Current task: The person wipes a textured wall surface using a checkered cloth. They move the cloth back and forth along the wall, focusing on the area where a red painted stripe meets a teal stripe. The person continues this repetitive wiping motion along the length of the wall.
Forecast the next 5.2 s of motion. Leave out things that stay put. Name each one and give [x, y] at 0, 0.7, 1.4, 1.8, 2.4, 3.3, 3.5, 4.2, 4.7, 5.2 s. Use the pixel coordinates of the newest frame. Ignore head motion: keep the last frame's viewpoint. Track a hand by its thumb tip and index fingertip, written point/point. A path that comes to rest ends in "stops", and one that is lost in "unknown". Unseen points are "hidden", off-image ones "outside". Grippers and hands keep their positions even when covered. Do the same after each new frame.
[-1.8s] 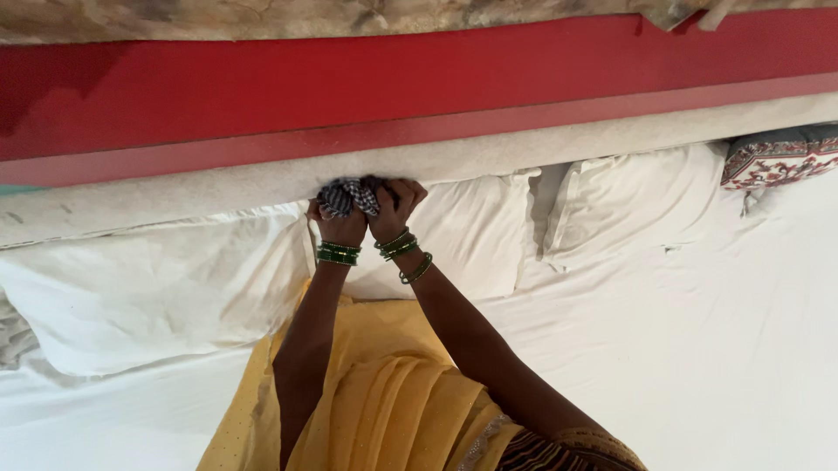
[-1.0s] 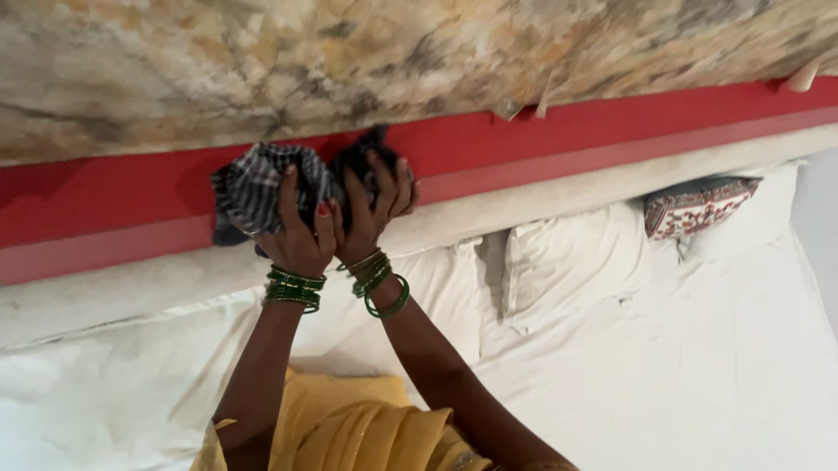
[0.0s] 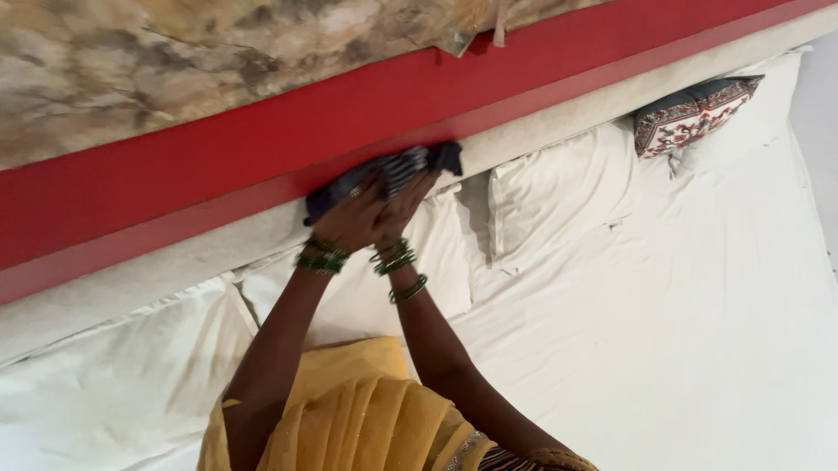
dark checkered cloth: [389, 171] [262, 124] [395, 86] [221, 130] [162, 123] [210, 59] [318, 64] [433, 65] [437, 63] [393, 54]
left hand: [394, 219]/[388, 197] [298, 162]/[266, 120] [440, 144]/[412, 95] [245, 164]/[208, 124] [158, 157]/[140, 95] [209, 95]/[206, 64] [320, 97]/[313, 64] [458, 100]/[456, 63] [460, 95]/[440, 50] [411, 102]/[400, 49]
right hand: [374, 186]/[399, 165] [296, 145]/[303, 118] [436, 111]/[431, 89] [254, 151]/[261, 127] [238, 131]/[264, 132] [241, 91]/[247, 83] [357, 94]/[355, 86] [487, 72]/[498, 38] [497, 48]/[503, 17] [452, 31]/[463, 3]

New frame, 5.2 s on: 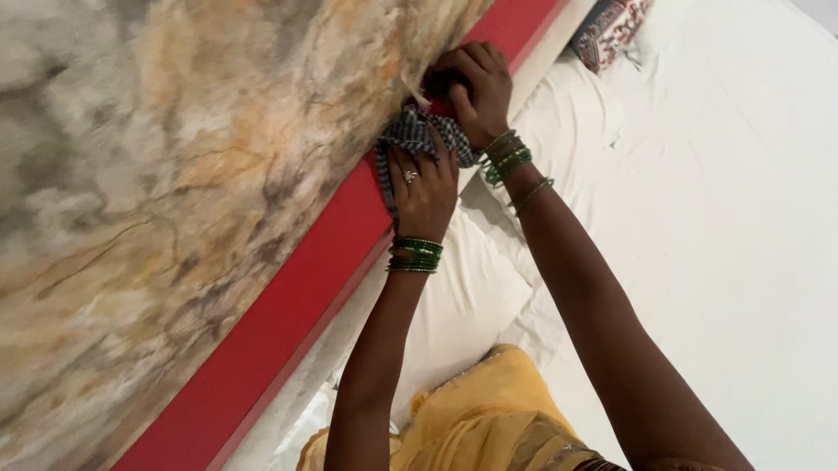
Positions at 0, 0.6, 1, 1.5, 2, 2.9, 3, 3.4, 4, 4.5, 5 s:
dark checkered cloth: [422, 131] [448, 144] [490, 158] [479, 170] [508, 144] [551, 176] [564, 176] [595, 129] [533, 247] [646, 74] [562, 177]
left hand: [453, 151]/[426, 125] [467, 155]/[440, 142] [509, 164]/[486, 153] [500, 184]/[480, 169] [537, 164]/[520, 144] [569, 192]/[553, 179] [578, 189]/[571, 174] [580, 172]/[574, 159] [533, 242]/[520, 235] [660, 93]/[641, 75] [575, 189]/[544, 176]
right hand: [451, 90]/[445, 67] [507, 77]/[485, 60] [535, 114]/[521, 89] [519, 131]/[505, 99] [556, 105]/[535, 75] [588, 157]/[564, 137] [604, 151]/[580, 120] [650, 74]/[669, 46] [555, 241]/[567, 202] [713, 36]/[683, 12] [608, 154]/[582, 133]

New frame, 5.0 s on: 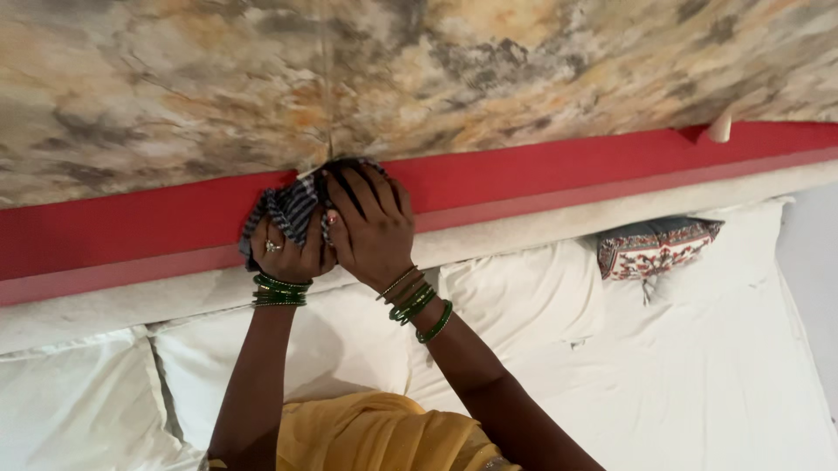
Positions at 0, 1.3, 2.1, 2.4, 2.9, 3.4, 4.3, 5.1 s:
dark checkered cloth: [304, 203] [127, 173] [195, 161] [157, 204] [270, 248] [326, 220] [154, 202] [99, 189]
left hand: [328, 232]/[316, 200] [160, 203]/[146, 171] [216, 188]/[214, 162] [195, 225]/[180, 205] [309, 263]/[288, 240] [363, 238]/[351, 214] [217, 221]/[188, 193] [172, 207]/[140, 186]
right hand: [335, 209]/[334, 174] [148, 200]/[169, 175] [215, 185]/[229, 159] [180, 232]/[182, 205] [309, 267]/[311, 241] [359, 245]/[364, 214] [174, 216]/[169, 181] [86, 209]/[98, 173]

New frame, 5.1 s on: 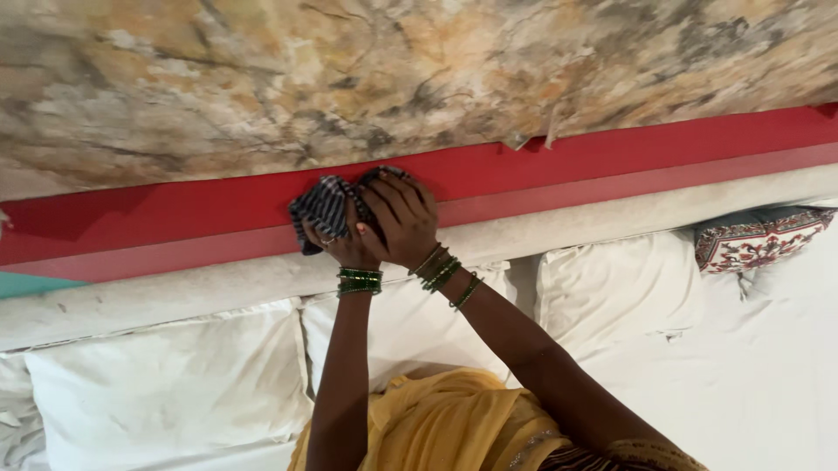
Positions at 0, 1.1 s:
dark checkered cloth: [339, 204] [443, 183]
left hand: [375, 218]/[350, 200] [457, 200]/[444, 177]
right hand: [360, 220]/[364, 189] [481, 200]/[479, 157]

